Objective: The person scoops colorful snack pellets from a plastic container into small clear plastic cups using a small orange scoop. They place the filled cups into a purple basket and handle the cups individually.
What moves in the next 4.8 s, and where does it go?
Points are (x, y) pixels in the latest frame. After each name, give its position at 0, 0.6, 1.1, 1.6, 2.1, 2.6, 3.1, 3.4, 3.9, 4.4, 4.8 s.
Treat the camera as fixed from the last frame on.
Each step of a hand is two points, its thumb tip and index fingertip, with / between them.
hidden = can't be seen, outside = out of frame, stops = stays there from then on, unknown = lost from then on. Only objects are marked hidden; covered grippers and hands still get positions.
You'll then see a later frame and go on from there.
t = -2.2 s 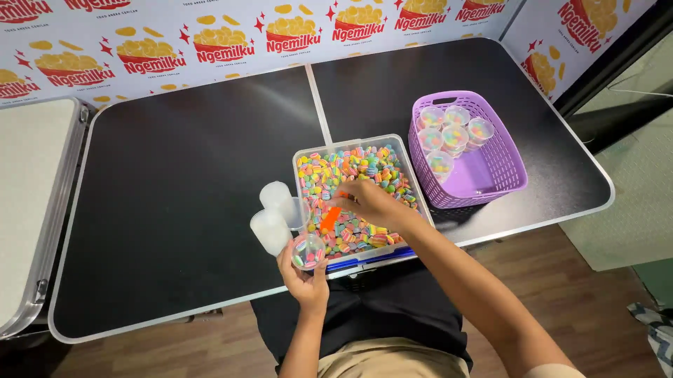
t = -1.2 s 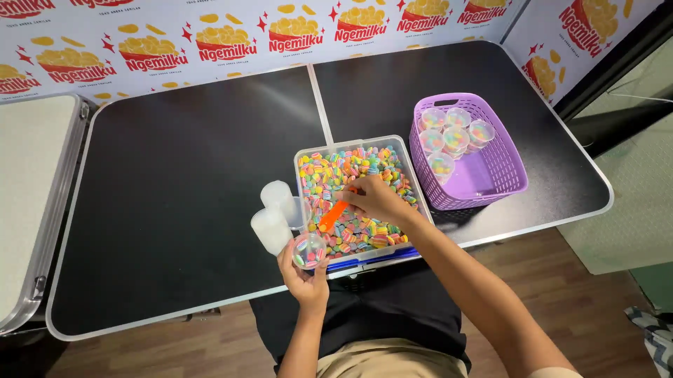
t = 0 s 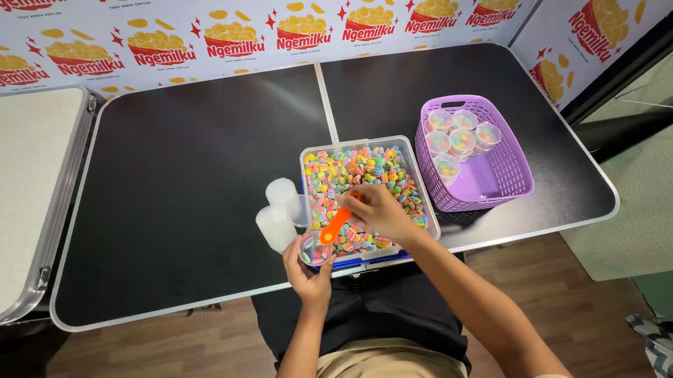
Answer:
small orange scoop: (340, 219) (323, 232) (320, 236) (321, 237) (362, 196) (385, 197) (374, 209) (373, 208) (365, 195) (347, 180) (335, 180)
right hand: (340, 199)/(338, 212) (322, 218)/(322, 222) (318, 230)/(320, 227) (322, 230)/(323, 229) (374, 187)/(369, 186) (394, 188)/(390, 191) (380, 200)/(377, 201) (379, 199)/(380, 201) (368, 192)/(371, 190) (349, 175)/(349, 176) (335, 171)/(349, 186)

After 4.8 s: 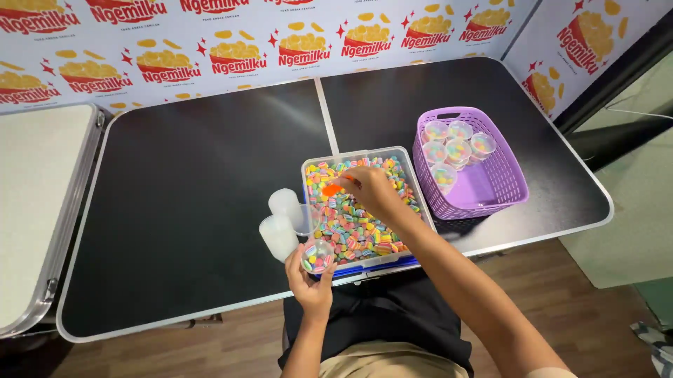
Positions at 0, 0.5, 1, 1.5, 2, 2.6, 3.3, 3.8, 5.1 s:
small orange scoop: (336, 188) (324, 192) (332, 190) (335, 191) (353, 199) (334, 237) (326, 249) (326, 252) (382, 213)
right hand: (337, 180)/(350, 194) (325, 191)/(322, 188) (333, 177)/(356, 191) (338, 174)/(353, 197) (357, 179)/(368, 204) (341, 220)/(337, 231) (337, 251)/(328, 248) (336, 252)/(337, 254) (390, 216)/(389, 213)

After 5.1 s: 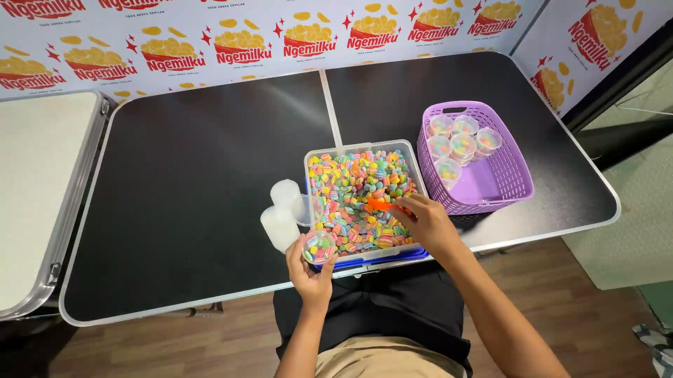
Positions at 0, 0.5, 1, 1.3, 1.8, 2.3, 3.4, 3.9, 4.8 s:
small orange scoop: (384, 206) (377, 197) (369, 182) (366, 183) (362, 165) (366, 167) (376, 212) (373, 203) (364, 220)
right hand: (392, 209)/(391, 206) (379, 199)/(378, 196) (370, 181)/(367, 182) (360, 185)/(357, 182) (365, 161)/(372, 171) (366, 167)/(365, 168) (380, 206)/(380, 215) (373, 201)/(372, 200) (366, 224)/(364, 222)

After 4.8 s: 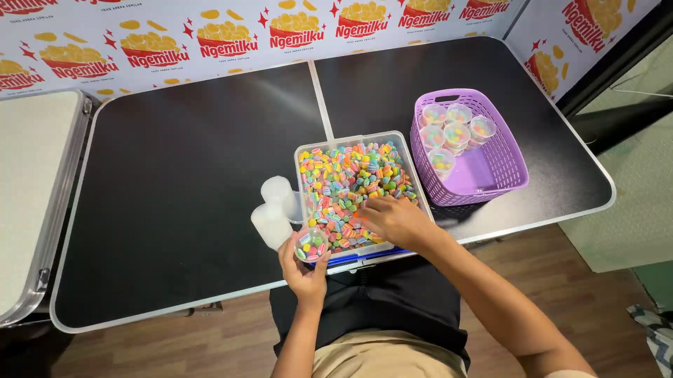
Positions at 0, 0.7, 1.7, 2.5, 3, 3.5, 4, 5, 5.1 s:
small orange scoop: (356, 215) (370, 209) (358, 206) (361, 206) (360, 207) (364, 206) (362, 208) (358, 224) (359, 225)
right hand: (358, 218)/(356, 217) (367, 207)/(370, 208) (356, 204)/(363, 213) (353, 209)/(355, 210) (359, 199)/(375, 217) (367, 195)/(375, 214) (366, 195)/(371, 212) (365, 216)/(367, 228) (365, 216)/(370, 228)

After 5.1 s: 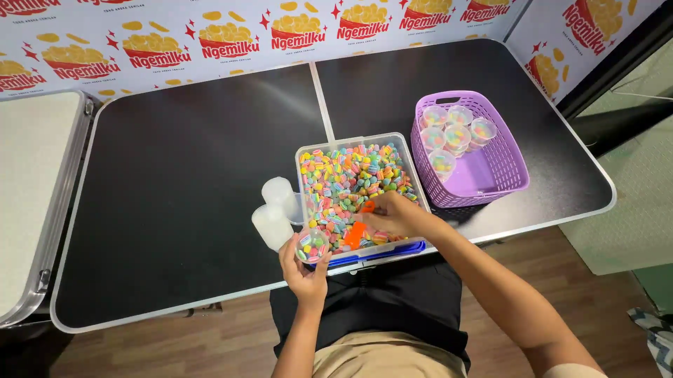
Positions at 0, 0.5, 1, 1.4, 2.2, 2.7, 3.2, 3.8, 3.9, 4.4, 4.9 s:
small orange scoop: (359, 227) (351, 220) (340, 229) (341, 231) (331, 221) (327, 232) (330, 230) (341, 213) (338, 213) (319, 227) (313, 236)
small clear cup with hinged lid: (311, 246) (311, 246) (310, 246) (311, 247) (299, 250) (296, 249) (298, 249) (303, 249) stops
left hand: (328, 252)/(295, 239) (329, 253)/(295, 239) (328, 252)/(295, 238) (327, 253)/(294, 237) (314, 262)/(282, 239) (312, 259)/(278, 238) (314, 258)/(279, 239) (320, 257)/(283, 239) stops
right hand: (365, 219)/(370, 230) (355, 210)/(358, 224) (341, 223)/(342, 229) (340, 218)/(346, 235) (332, 211)/(339, 233) (328, 225)/(337, 242) (329, 221)/(335, 237) (342, 200)/(345, 219) (340, 200)/(342, 216) (321, 222)/(323, 233) (311, 241)/(303, 237)

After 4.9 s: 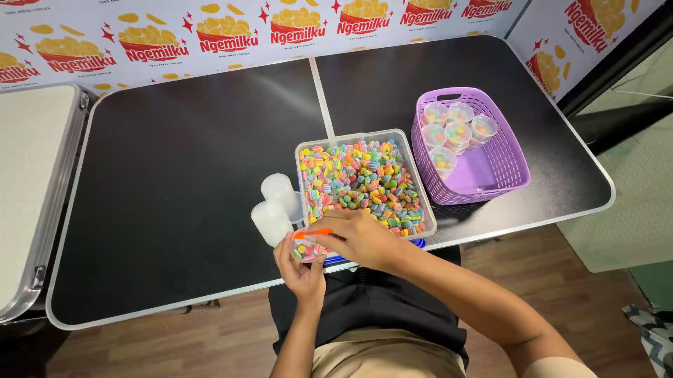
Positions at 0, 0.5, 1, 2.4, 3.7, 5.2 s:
small orange scoop: (314, 232) (317, 234) (309, 248) (321, 233) (415, 229) (431, 228)
small clear cup with hinged lid: (307, 246) (306, 246) (304, 245) (307, 245) (310, 243) (362, 253)
left hand: (321, 252)/(286, 236) (322, 254)/(286, 237) (320, 255)/(286, 235) (322, 252)/(287, 235) (328, 251)/(292, 234) (381, 269)/(351, 237)
right hand: (313, 237)/(304, 234) (317, 238)/(308, 236) (311, 255)/(311, 249) (319, 239)/(315, 235) (417, 218)/(421, 215) (384, 231)/(372, 200)

